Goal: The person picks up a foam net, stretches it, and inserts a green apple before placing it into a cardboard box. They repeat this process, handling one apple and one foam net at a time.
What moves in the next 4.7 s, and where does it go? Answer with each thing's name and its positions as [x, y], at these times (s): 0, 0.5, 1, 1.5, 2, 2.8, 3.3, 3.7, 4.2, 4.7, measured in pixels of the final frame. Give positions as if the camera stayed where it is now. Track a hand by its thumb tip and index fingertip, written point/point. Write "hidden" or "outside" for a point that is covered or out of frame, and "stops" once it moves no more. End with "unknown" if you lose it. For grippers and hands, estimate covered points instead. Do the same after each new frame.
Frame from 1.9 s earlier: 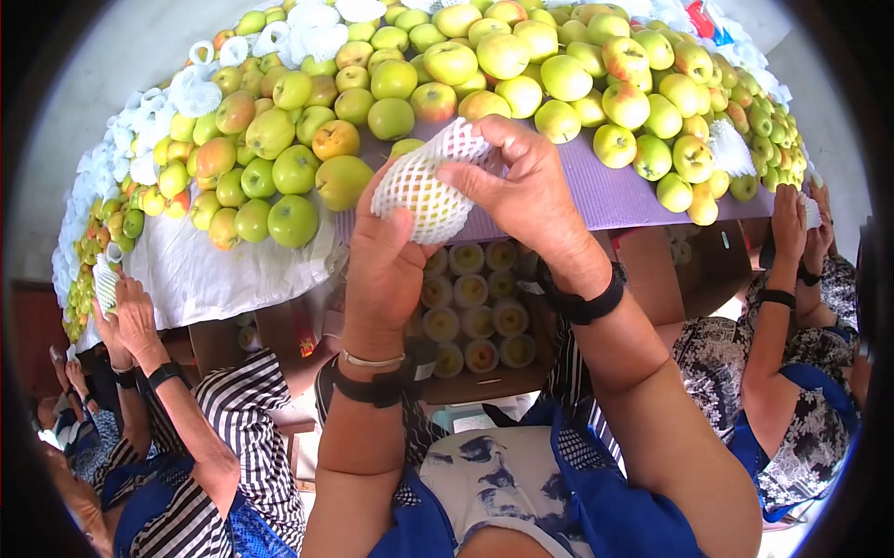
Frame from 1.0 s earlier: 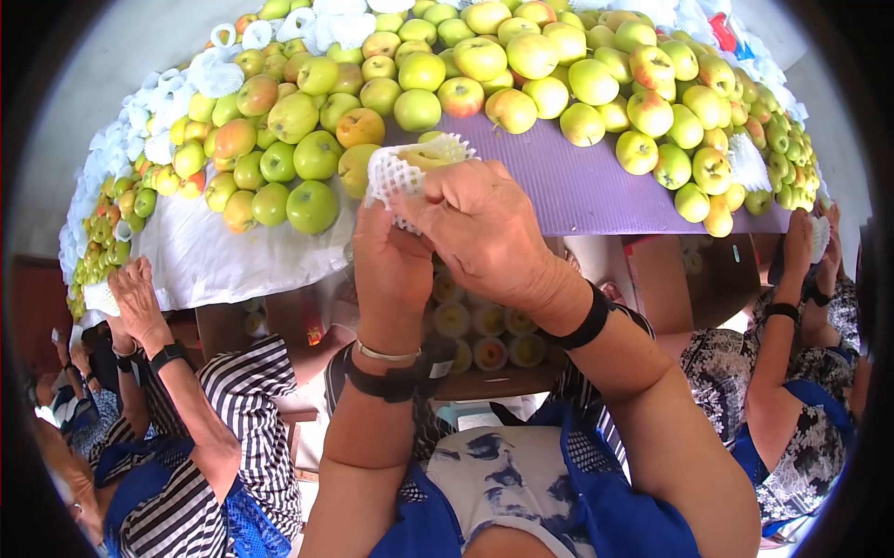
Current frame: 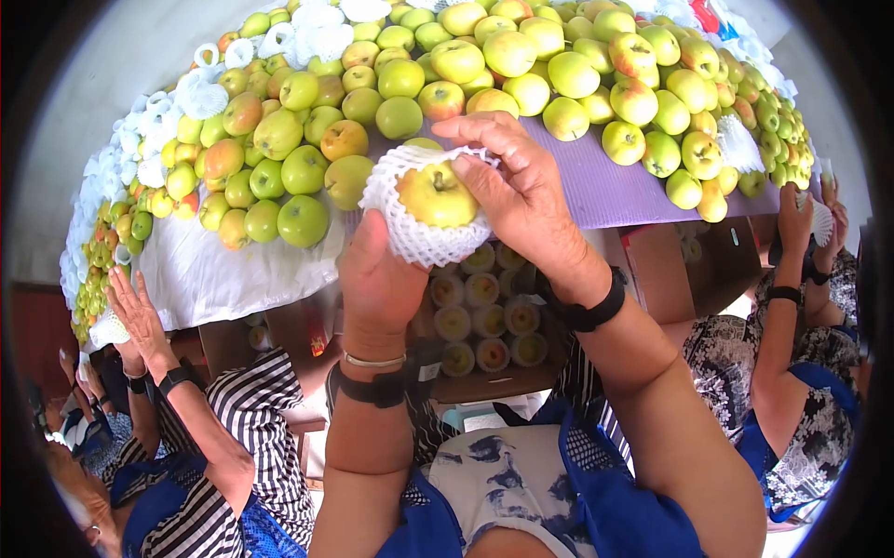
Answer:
yellow-green apple with red blush: [436, 197] [467, 234] [444, 191] [435, 203] [478, 281] [507, 273] [504, 285] stops
white foam net: [426, 216] [457, 229] [443, 207] [426, 218] [460, 291] [503, 278] [501, 290] [509, 289] stops
left hand: [358, 206]/[408, 167] [397, 233]/[430, 182] [374, 202]/[423, 163] [352, 197]/[408, 168] [299, 215]/[399, 193] [278, 233]/[382, 220] [340, 229]/[383, 229] [359, 231]/[398, 225] [287, 227]/[322, 235] [215, 265]/[235, 267]
right hand: [455, 166]/[447, 135] [470, 149]/[457, 162] [483, 140]/[472, 151] [457, 249]/[431, 127] [484, 318]/[437, 261] [509, 280]/[500, 258] [509, 292]/[497, 272] [508, 286]/[508, 282] [501, 280]/[499, 266] [364, 324]/[361, 313]

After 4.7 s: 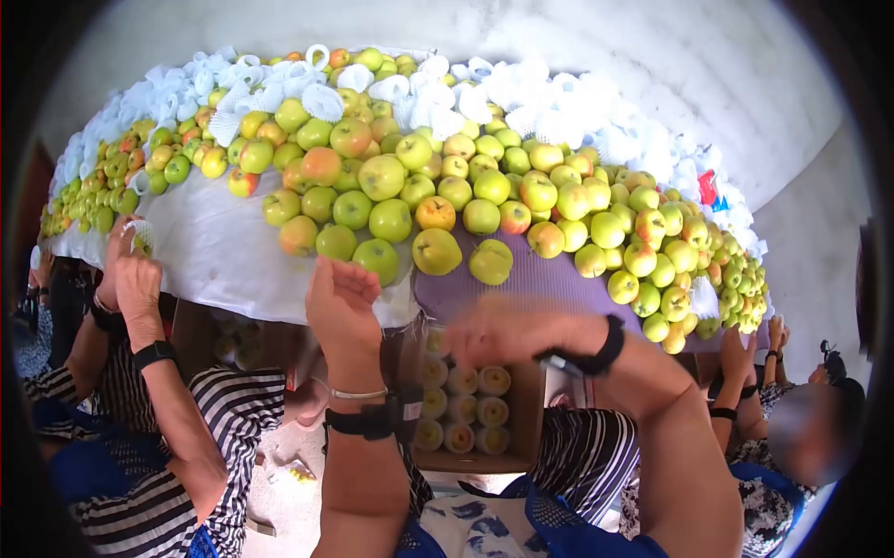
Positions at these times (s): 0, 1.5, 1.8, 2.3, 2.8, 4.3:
white foam net: hidden [508, 258] [520, 264] [512, 272] [525, 288] [528, 297]
left hand: [317, 258]/[342, 271] [493, 272]/[482, 240] [494, 263]/[496, 236] [475, 257]/[504, 241] [480, 265]/[506, 259] [523, 280]/[528, 266]
right hand: [464, 362]/[454, 354] [523, 276]/[530, 261] [549, 275]/[543, 257] [554, 282]/[541, 258] [550, 263]/[541, 255] [523, 294]/[547, 234]

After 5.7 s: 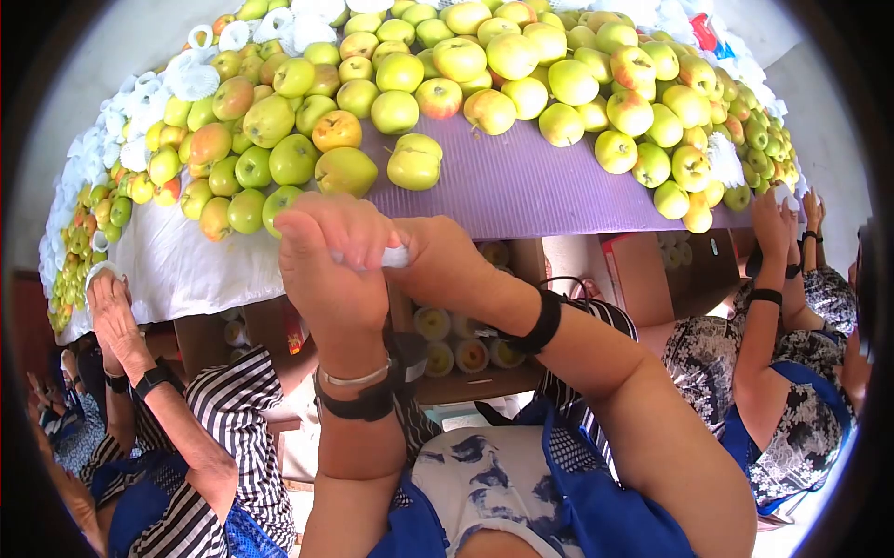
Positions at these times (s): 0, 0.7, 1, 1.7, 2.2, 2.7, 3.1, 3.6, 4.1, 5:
white foam net: [388, 257] [364, 285] [362, 300] [372, 224] [376, 229] [262, 197] [263, 197] [278, 186] [343, 170] [386, 174]
green apple: [415, 162] [415, 162] [415, 162] [415, 162] [415, 162] [415, 162] [400, 177] [419, 160] [454, 134] [435, 164]
left hand: [272, 221]/[334, 247] [178, 279]/[269, 319] [161, 286]/[252, 327] [272, 222]/[287, 206] [351, 236]/[350, 193] [220, 232]/[229, 210] [230, 228]/[237, 209] [238, 217]/[244, 204] [317, 177]/[315, 182] [381, 178]/[379, 169]
right hand: [370, 262]/[384, 253] [369, 297]/[384, 282] [365, 317]/[378, 300] [396, 239]/[414, 237] [403, 228]/[425, 219] [419, 163]/[429, 135] [399, 186]/[424, 149] [424, 160]/[417, 140] [483, 159]/[443, 116] [450, 185]/[422, 141]

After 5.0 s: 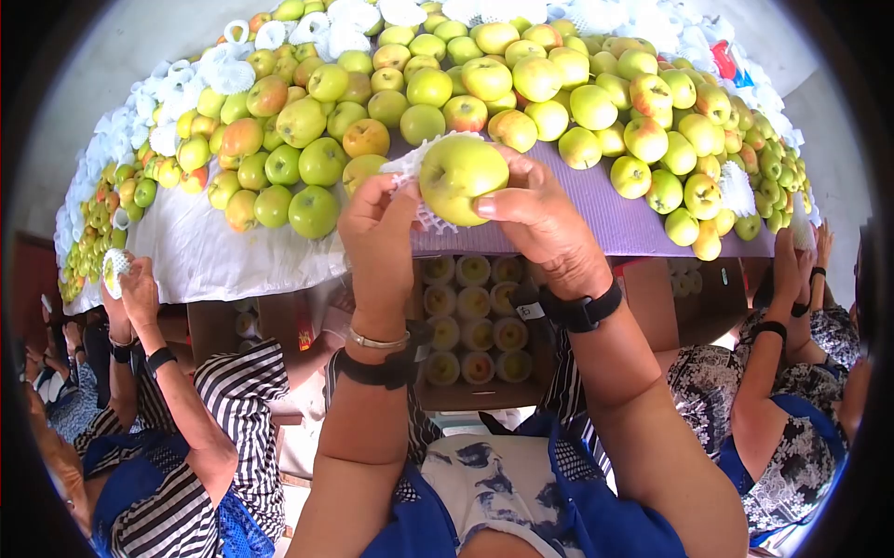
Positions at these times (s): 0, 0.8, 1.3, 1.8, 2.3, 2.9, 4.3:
white foam net: [416, 184] [446, 171] [440, 156] [452, 165] [456, 188] [442, 179] [461, 182]
green apple: [462, 179] [478, 179] [467, 168] [452, 178] [459, 203] [432, 187] [446, 199]
left hand: [411, 187]/[409, 179] [452, 206]/[451, 200] [451, 204]/[429, 187] [449, 204]/[417, 156] [459, 213]/[435, 160] [418, 194]/[405, 160] [420, 196]/[422, 160]
right hand: [476, 200]/[451, 156] [458, 205]/[494, 162] [465, 196]/[488, 136] [458, 198]/[465, 129] [469, 194]/[467, 169] [456, 203]/[448, 158] [499, 163]/[499, 159]

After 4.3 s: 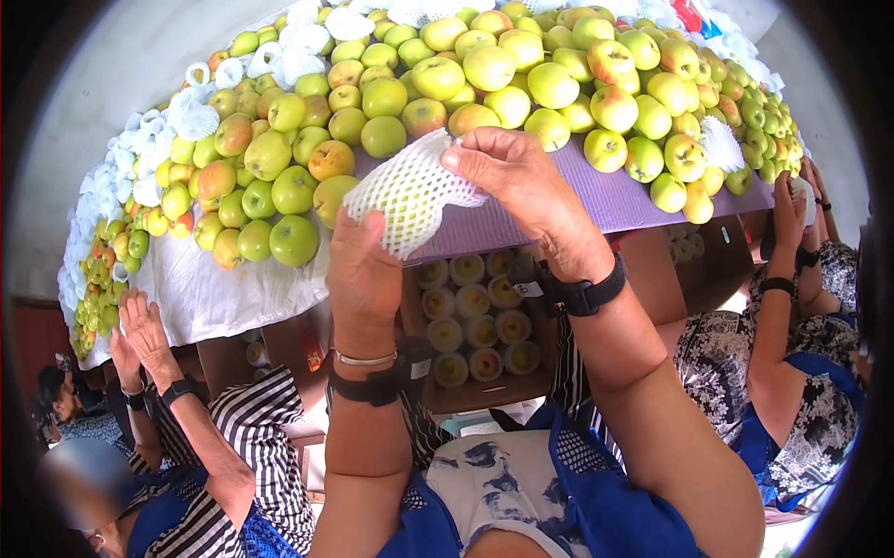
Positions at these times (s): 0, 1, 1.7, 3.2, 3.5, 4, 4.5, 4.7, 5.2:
white foam net: [411, 193] [418, 203] [376, 180] [411, 223] [403, 204] [413, 204] [386, 205] [404, 217] [407, 255]
green apple: [400, 212] [418, 214] [381, 181] [426, 227] [397, 195] [412, 182] [379, 179] [407, 193] [423, 241]
left hand: [372, 215]/[374, 177] [412, 216]/[392, 179] [348, 213]/[354, 179] [384, 249]/[379, 184] [350, 219]/[361, 166] [372, 211]/[396, 162] [341, 210]/[364, 167] [357, 206]/[387, 168] [342, 217]/[383, 195]
right hand: [443, 167]/[445, 162] [439, 175]/[428, 159] [390, 236]/[375, 211] [438, 163]/[426, 160] [448, 160]/[440, 158] [460, 147]/[452, 157] [437, 178]/[438, 144] [433, 239]/[421, 125] [432, 281]/[386, 207]

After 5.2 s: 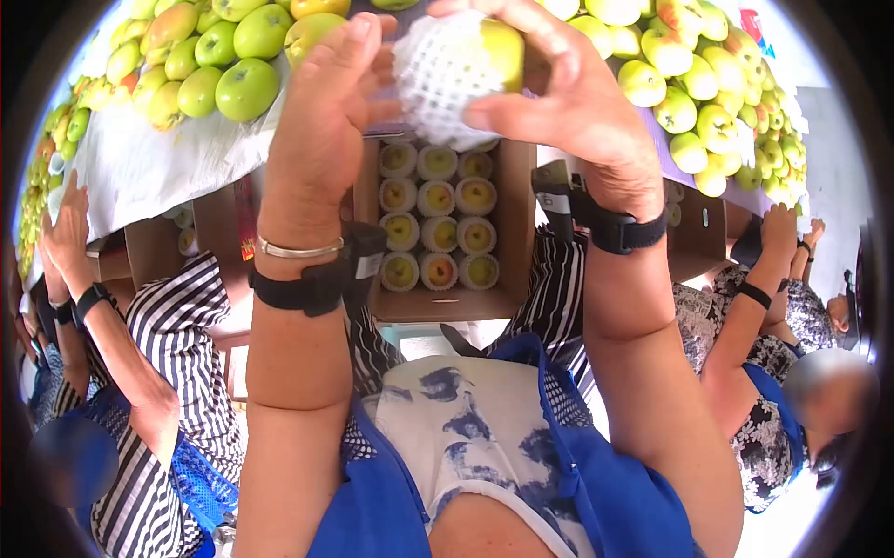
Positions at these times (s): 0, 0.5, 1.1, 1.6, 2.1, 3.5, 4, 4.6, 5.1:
white foam net: [444, 81] [456, 187] [476, 167] [474, 169] [472, 168] [466, 166] [460, 161] [471, 162] [471, 162]
green apple: [478, 67] [458, 187] [477, 166] [475, 167] [473, 167] [467, 165] [460, 159] [471, 160] [471, 160]
left hand: [346, 24]/[404, 22] [475, 322]/[454, 328] [474, 211]/[477, 196] [478, 213]/[480, 202] [473, 211]/[480, 201] [443, 179]/[447, 169] [442, 173]/[449, 166] [455, 204]/[463, 191] [459, 214]/[461, 198]
right hand: [473, 127]/[433, 9] [456, 218]/[441, 189] [467, 154]/[470, 148] [465, 158]/[469, 148] [466, 169]/[470, 154] [471, 162]/[471, 156] [457, 161]/[460, 147] [468, 188]/[462, 186] [467, 184]/[461, 178]

